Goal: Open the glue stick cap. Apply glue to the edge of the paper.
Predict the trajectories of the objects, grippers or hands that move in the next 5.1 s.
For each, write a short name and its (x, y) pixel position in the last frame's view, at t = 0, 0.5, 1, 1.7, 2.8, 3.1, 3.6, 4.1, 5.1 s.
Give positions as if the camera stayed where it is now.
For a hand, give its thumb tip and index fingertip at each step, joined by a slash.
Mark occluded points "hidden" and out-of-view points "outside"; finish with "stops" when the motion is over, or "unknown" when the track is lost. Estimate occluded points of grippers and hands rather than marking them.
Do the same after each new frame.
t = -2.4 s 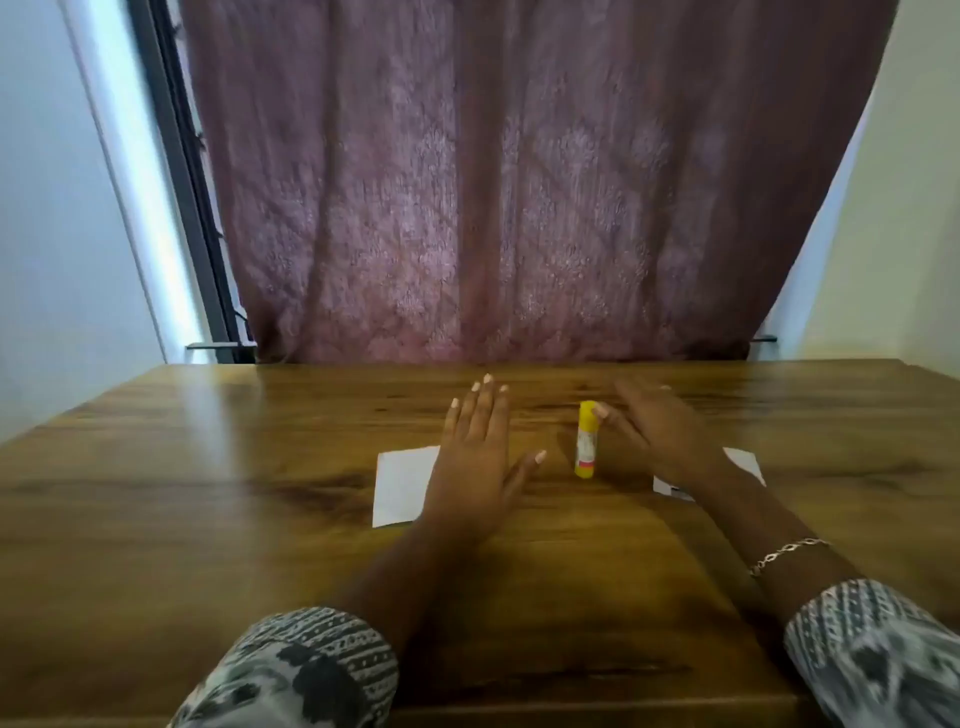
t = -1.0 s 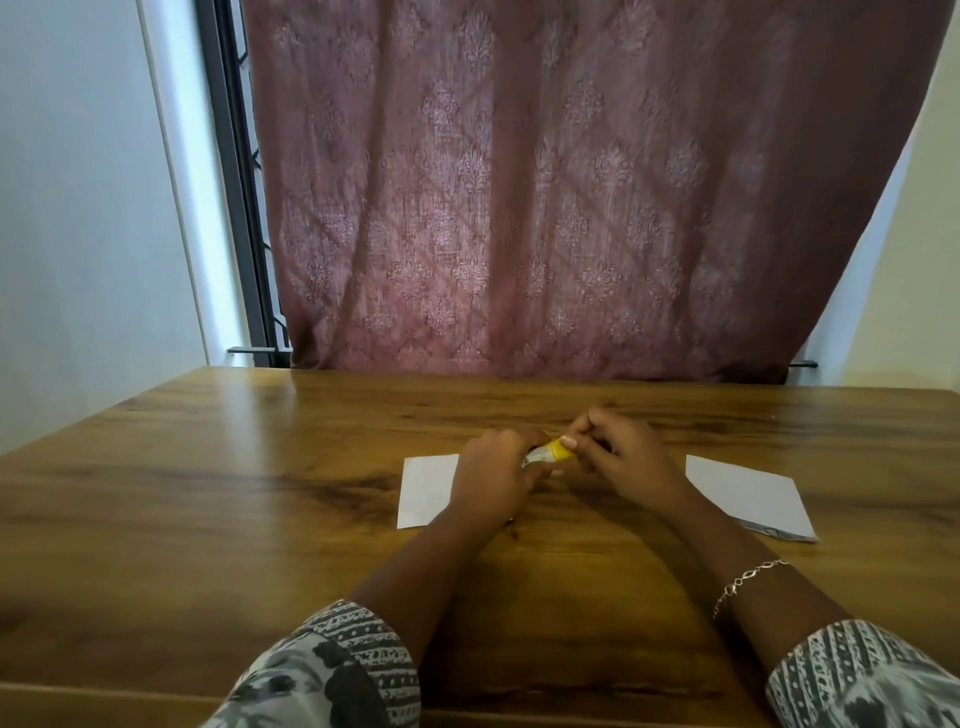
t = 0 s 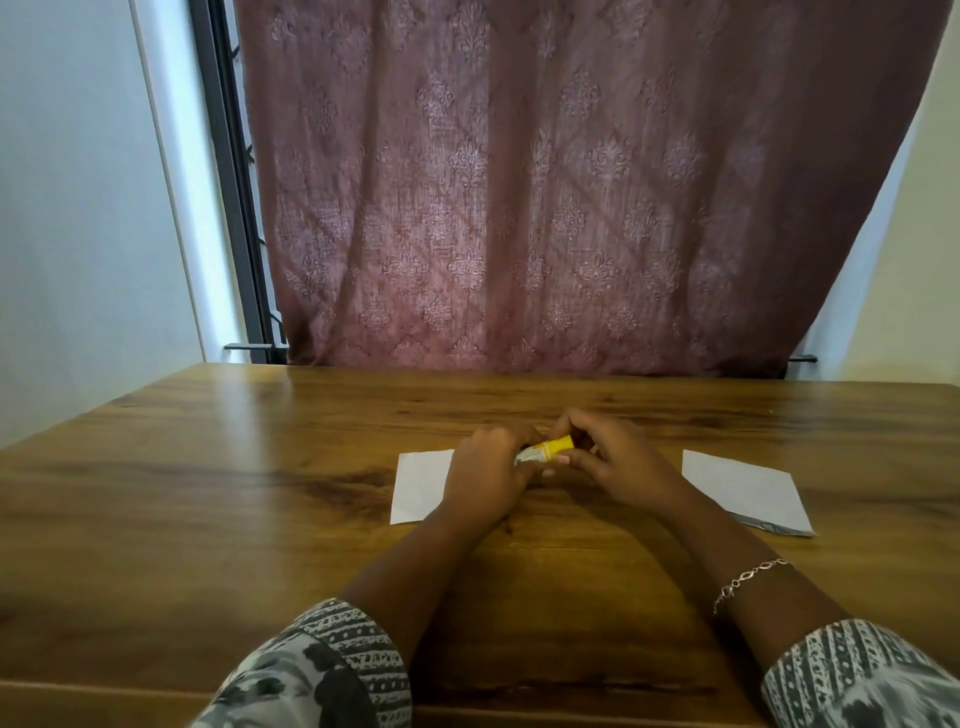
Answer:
white and yellow glue stick: (530, 455) (537, 458) (535, 460) (527, 447) (539, 428) (542, 431) stops
yellow glue stick cap: (559, 446) (561, 450) (567, 452) (628, 464) hidden hidden hidden hidden hidden
left hand: (554, 462)/(550, 437) (553, 465)/(545, 439) (561, 462)/(548, 438) (546, 444)/(531, 420) (556, 422)/(541, 416) (552, 428)/(556, 416) (547, 429)/(550, 414) (542, 434)/(546, 418) (549, 438)/(548, 420)
right hand: (551, 454)/(551, 447) (552, 456)/(550, 448) (551, 468)/(539, 438) (611, 489)/(616, 459) (519, 471)/(521, 447) (525, 473)/(517, 453) (528, 472)/(520, 430) (520, 476)/(514, 422) (527, 479)/(513, 425)

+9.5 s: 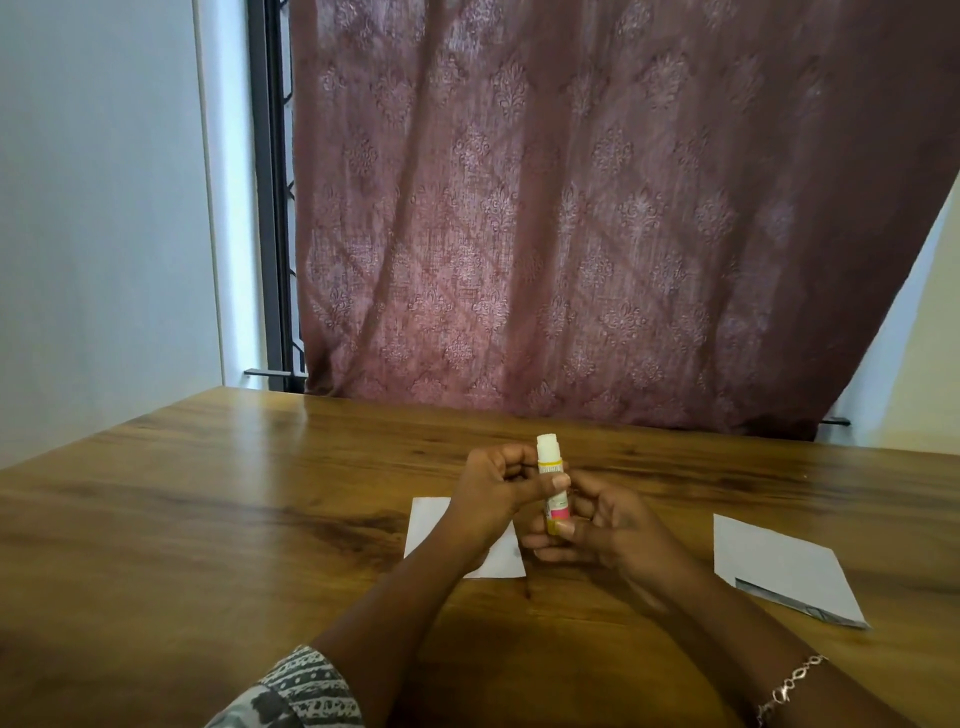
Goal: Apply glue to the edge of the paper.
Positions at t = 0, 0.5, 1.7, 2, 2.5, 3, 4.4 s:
white and yellow glue stick: (555, 482) (554, 480) (556, 486) (556, 493) (528, 514) (529, 512) (525, 490)
plain white paper square: (447, 533) (447, 533) (447, 533) (447, 533) (457, 535) (459, 530) (517, 605)
left hand: (563, 480)/(565, 467) (561, 480)/(563, 466) (563, 487)/(561, 474) (525, 463)/(524, 468) (437, 503)/(422, 489) (448, 498)/(441, 478) (496, 564)/(498, 500)
right hand: (544, 522)/(530, 475) (546, 528)/(530, 477) (546, 533)/(531, 478) (537, 513)/(522, 486) (513, 525)/(499, 517) (511, 527)/(498, 513) (504, 492)/(505, 492)

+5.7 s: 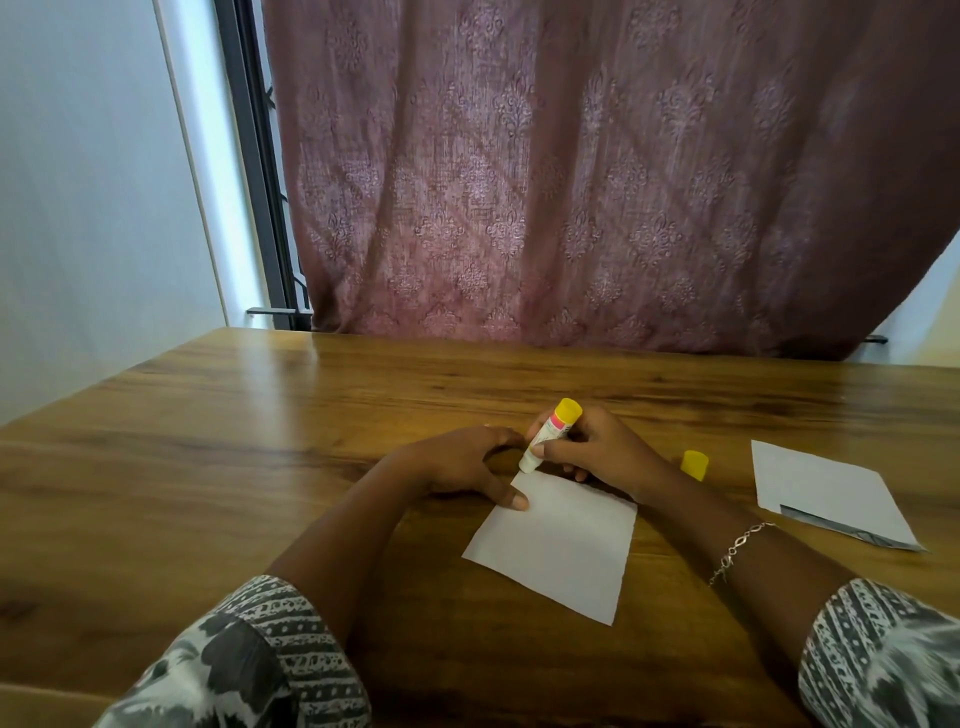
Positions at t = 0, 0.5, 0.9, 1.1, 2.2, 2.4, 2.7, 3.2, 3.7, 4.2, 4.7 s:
white and yellow glue stick: (550, 435) (568, 439) (585, 445) (597, 449) (656, 464) (660, 455) (665, 444) (643, 416) (596, 408) (589, 411) (593, 419)
plain white paper square: (558, 542) (558, 540) (558, 539) (557, 539) (554, 538) (554, 537) (558, 546) (546, 493) (543, 480) stops
left hand: (529, 498)/(527, 437) (528, 499)/(528, 437) (526, 500)/(541, 451) (526, 500)/(539, 455) (529, 502)/(539, 458) (539, 482)/(543, 428) (547, 529)/(576, 501) (540, 505)/(558, 463) (537, 493)/(555, 455) stops
right hand: (529, 441)/(524, 434) (548, 447)/(544, 439) (563, 453)/(560, 448) (575, 456)/(571, 449) (634, 468)/(632, 463) (636, 458)/(634, 453) (643, 448)/(638, 439) (620, 422)/(615, 409) (583, 409)/(590, 408) (576, 411)/(584, 414) (579, 421)/(586, 417)

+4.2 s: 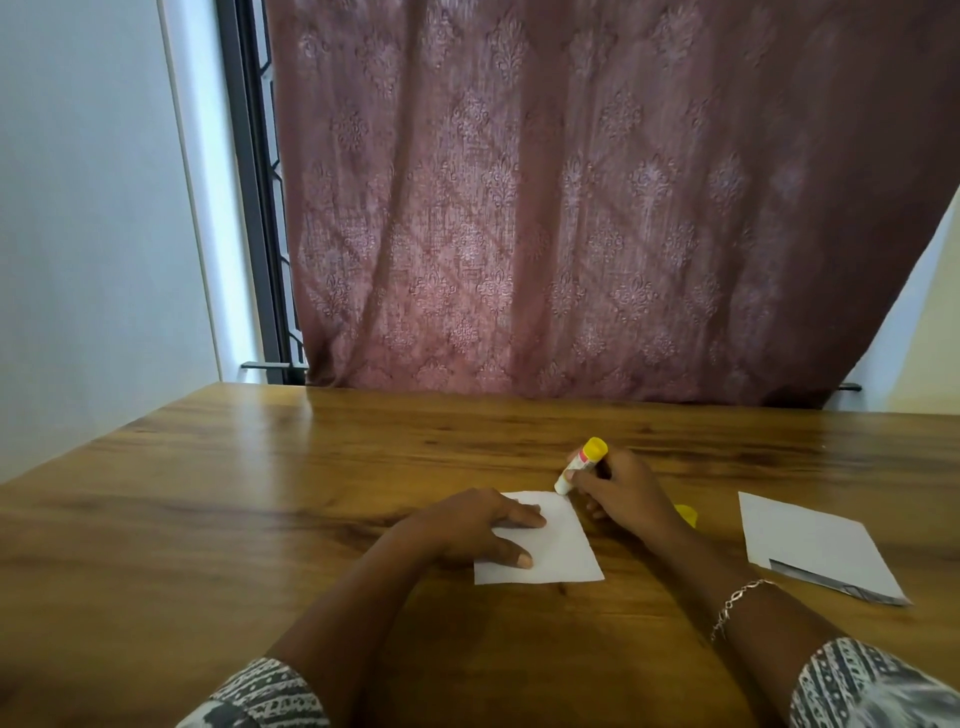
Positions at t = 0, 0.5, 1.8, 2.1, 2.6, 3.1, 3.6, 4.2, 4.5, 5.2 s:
white and yellow glue stick: (579, 465) (583, 473) (597, 503) (598, 509) (603, 521) (622, 495) (630, 483) (633, 470) (631, 471) (600, 470)
left hand: (529, 550)/(546, 509) (532, 549)/(546, 512) (528, 553)/(542, 513) (530, 553)/(542, 513) (529, 553)/(544, 515) (533, 552)/(543, 515) (556, 541)/(531, 500) (538, 527)/(551, 507) (542, 541)/(558, 516) (558, 538)/(561, 510)
right hand: (566, 466)/(574, 467) (569, 475)/(577, 471) (575, 505)/(585, 501) (575, 512)/(587, 509) (576, 527)/(586, 524) (601, 492)/(606, 495) (611, 475)/(620, 483) (617, 473)/(614, 456) (617, 468)/(618, 461) (583, 466)/(594, 476)

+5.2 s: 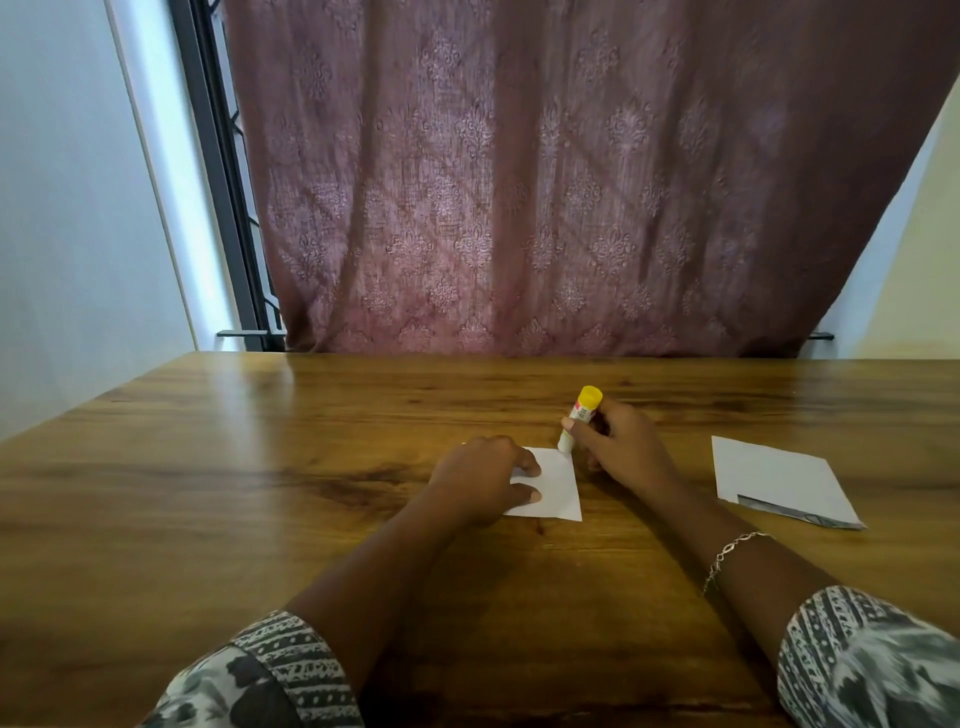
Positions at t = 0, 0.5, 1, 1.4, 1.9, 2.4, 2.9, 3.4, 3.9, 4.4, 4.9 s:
white and yellow glue stick: (579, 419) (577, 421) (580, 432) (576, 445) (573, 461) (588, 442) (595, 433) (588, 434) (577, 434) (565, 446) (552, 458)
plain white paper square: (535, 483) (536, 482) (537, 483) (536, 482) (533, 483) (530, 483) (512, 496) stops
left hand: (538, 483)/(541, 458) (539, 485)/(540, 458) (540, 484)/(541, 459) (540, 485)/(541, 459) (538, 487)/(539, 462) (517, 482)/(536, 461) (538, 478)/(506, 453) (522, 465)/(502, 449) stops
right hand: (562, 415)/(573, 425) (560, 417)/(575, 426) (562, 429)/(573, 434) (556, 444)/(563, 451) (553, 462)/(555, 465) (570, 434)/(575, 443) (578, 422)/(578, 421) (572, 428)/(573, 428) (561, 431)/(568, 432) (547, 445)/(552, 446) (534, 464)/(538, 463)

